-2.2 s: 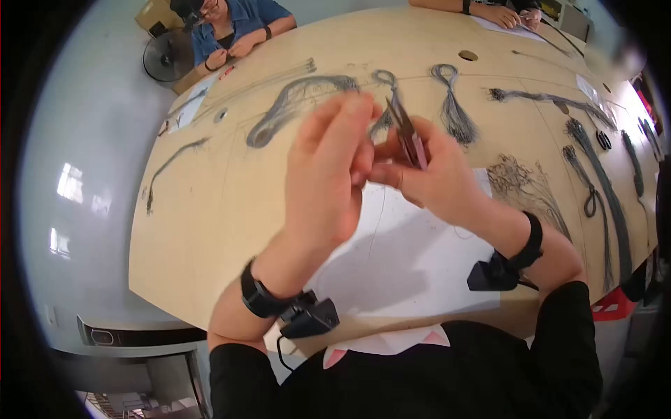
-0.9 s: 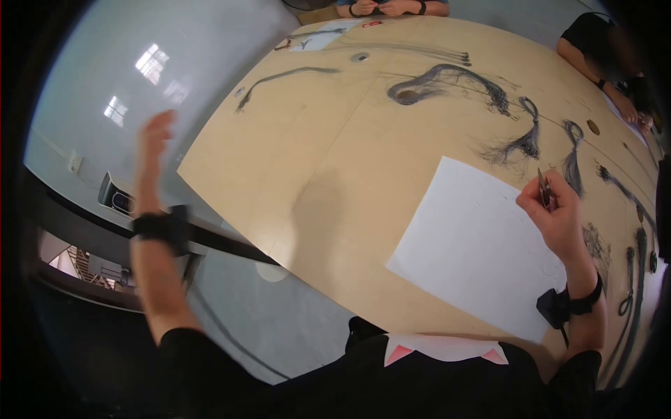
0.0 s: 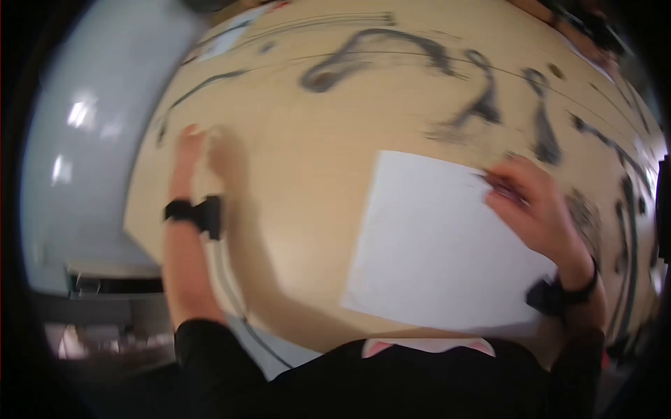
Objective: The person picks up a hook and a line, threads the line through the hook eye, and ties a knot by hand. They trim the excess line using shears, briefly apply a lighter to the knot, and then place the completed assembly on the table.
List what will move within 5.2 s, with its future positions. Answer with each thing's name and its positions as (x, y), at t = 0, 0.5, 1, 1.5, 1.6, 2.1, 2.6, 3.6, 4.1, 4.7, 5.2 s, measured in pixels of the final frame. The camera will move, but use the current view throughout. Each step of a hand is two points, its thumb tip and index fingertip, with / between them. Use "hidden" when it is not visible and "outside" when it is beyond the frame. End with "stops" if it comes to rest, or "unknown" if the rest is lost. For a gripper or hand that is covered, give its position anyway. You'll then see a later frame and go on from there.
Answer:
pink thread snips: (503, 186) (475, 197) (478, 202) (490, 217) stops
fishing hook with gray line: hidden hidden hidden hidden (575, 190) (582, 188) (598, 157) (513, 139) (533, 164) (531, 161) (531, 176)
left hand: (203, 135)/(195, 127) (443, 242)/(467, 202) (442, 300)/(473, 276) (468, 318)/(499, 286) (485, 320)/(513, 286) (504, 305)/(533, 269) (519, 223)/(542, 188) (512, 144)/(515, 141) (529, 177)/(531, 176) (524, 169)/(528, 174) (524, 187)/(523, 189)
right hand: (493, 198)/(496, 183) (489, 221)/(499, 209) (493, 217)/(505, 205) (584, 190)/(584, 186) (581, 192)/(583, 187) (587, 189)/(589, 184) (603, 152)/(602, 147) (536, 164)/(531, 147) (552, 172)/(551, 158) (550, 171)/(549, 163) (545, 184)/(558, 183)

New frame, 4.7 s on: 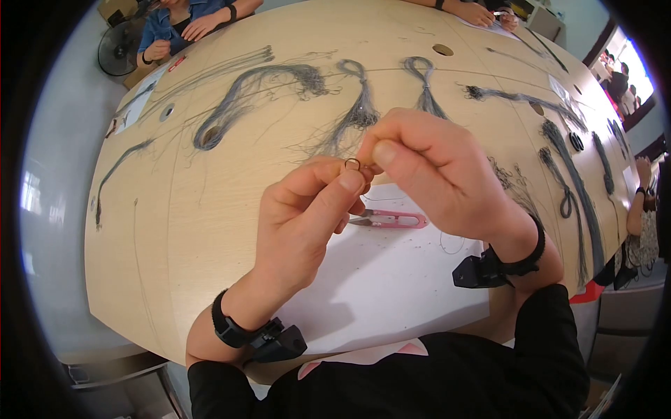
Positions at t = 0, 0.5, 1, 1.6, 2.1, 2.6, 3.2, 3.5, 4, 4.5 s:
fishing hook with gray line: (353, 166) (362, 179) (367, 195) (367, 203) (366, 205) (368, 205) (332, 163) (243, 125) (76, 126) (112, 151)
left hand: (348, 177)/(361, 178) (359, 193)/(362, 195) (362, 208)/(359, 208) (363, 215)/(360, 214) (365, 219)/(358, 215) (366, 217)/(360, 217) (328, 179)/(335, 166) (246, 129)/(265, 129) (92, 136)/(103, 122) (129, 163)/(142, 166)
right hand: (375, 168)/(376, 159) (384, 180)/(388, 176) (384, 202)/(392, 192) (389, 201)/(390, 196) (388, 207)/(386, 195) (388, 202)/(393, 197) (346, 208)/(343, 184) (356, 232)/(356, 218) (405, 313)/(397, 294) (408, 299)/(393, 257)

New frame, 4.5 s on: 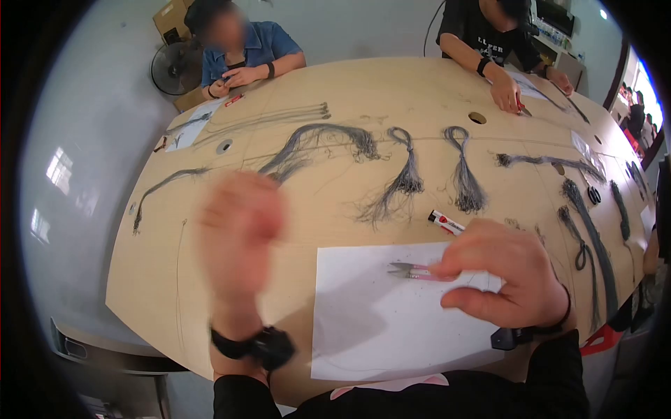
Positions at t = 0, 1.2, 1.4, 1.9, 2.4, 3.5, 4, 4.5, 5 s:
pink thread snips: (421, 271) (421, 271) (421, 271) (414, 265) (446, 211) (434, 241) (449, 218) (423, 228) (425, 228)
fishing hook with gray line: (236, 183) (401, 237) (387, 221) (384, 218) (410, 236) (413, 243) (391, 217) (394, 222) (397, 224)
left hand: (250, 197)/(265, 203) (395, 246)/(399, 243) (380, 227)/(385, 220) (381, 224)/(388, 221) (405, 243)/(410, 241) (404, 253)/(410, 248) (388, 226)/(396, 224) (388, 229)/(401, 227) (392, 233)/(403, 223)
right hand: (445, 315)/(439, 285) (432, 235)/(436, 219) (431, 262)/(435, 252) (429, 263)/(430, 262) (426, 234)/(434, 217) (426, 256)/(427, 239) (427, 236)/(431, 208) (419, 250)/(416, 221) (416, 251)/(417, 223)

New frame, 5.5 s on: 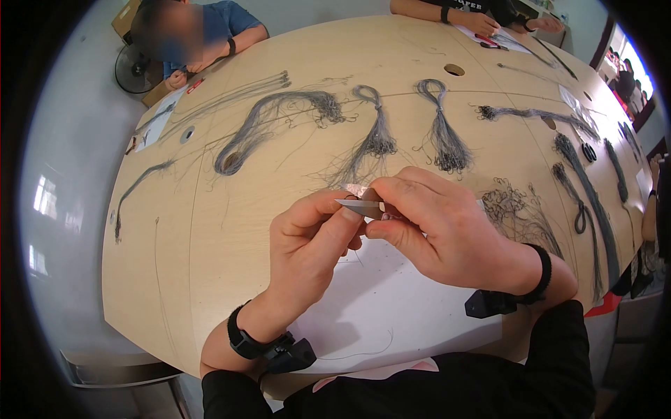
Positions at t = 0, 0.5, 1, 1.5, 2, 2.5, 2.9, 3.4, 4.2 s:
pink thread snips: (377, 207) (377, 208) (376, 208) (375, 207) (374, 207) (377, 189) (400, 186) (405, 176) (407, 173)
fishing hook with gray line: (351, 201) (348, 200) (346, 200) (343, 199) (343, 199) (346, 197) (370, 209) (374, 215) (385, 216)
left hand: (347, 212)/(360, 196) (345, 207)/(358, 202) (343, 208)/(360, 203) (343, 204)/(360, 205) (341, 205)/(357, 203) (344, 207)/(358, 200) (365, 222)/(373, 215) (369, 230)/(380, 225) (373, 225)/(380, 214)

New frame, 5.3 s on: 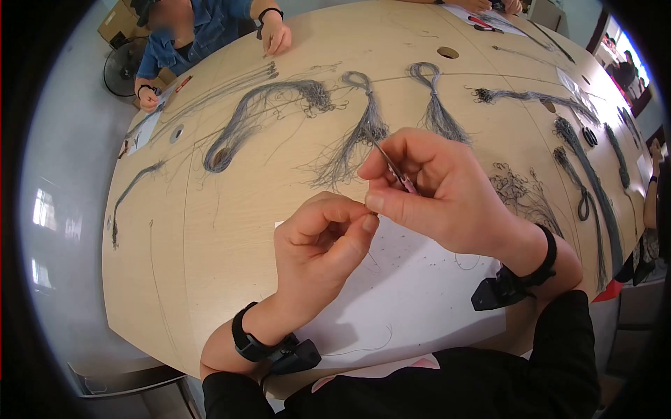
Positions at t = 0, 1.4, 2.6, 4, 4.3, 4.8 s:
pink thread snips: (395, 170) (388, 209) (359, 210) hidden hidden hidden
fishing hook with gray line: (374, 214) (321, 198) (64, 329) (167, 277) stops
left hand: (367, 224)/(369, 218) (278, 189)/(294, 177) unknown
right hand: (378, 196)/(369, 174) (359, 232)/(362, 211) (326, 232)/(334, 220) unknown

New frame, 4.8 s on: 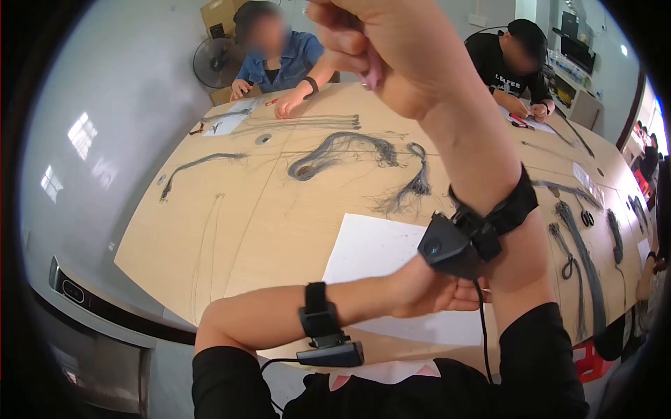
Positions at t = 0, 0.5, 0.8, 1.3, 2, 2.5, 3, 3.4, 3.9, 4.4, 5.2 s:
pink thread snips: (371, 65) (451, 166) (493, 197) (551, 206) (469, 284) (481, 287) stops
fishing hook with gray line: hidden hidden hidden hidden hidden hidden (499, 224) (505, 214) (514, 181) (463, 182) (428, 197)
left hand: (465, 247)/(489, 270) (275, 133)/(286, 128) (296, 190)/(290, 152) (350, 297)/(361, 261) (371, 307)/(392, 269) (374, 318)/(390, 277) (375, 317)/(388, 276) unknown
right hand: outside (450, 158)/(456, 153) (491, 208)/(494, 200) (550, 213)/(552, 207) (479, 289)/(484, 280) (507, 226)/(507, 223) (503, 228)/(504, 220) (509, 217)/(505, 210) (518, 181)/(513, 168) (471, 199)/(473, 159) (436, 200)/(433, 188)

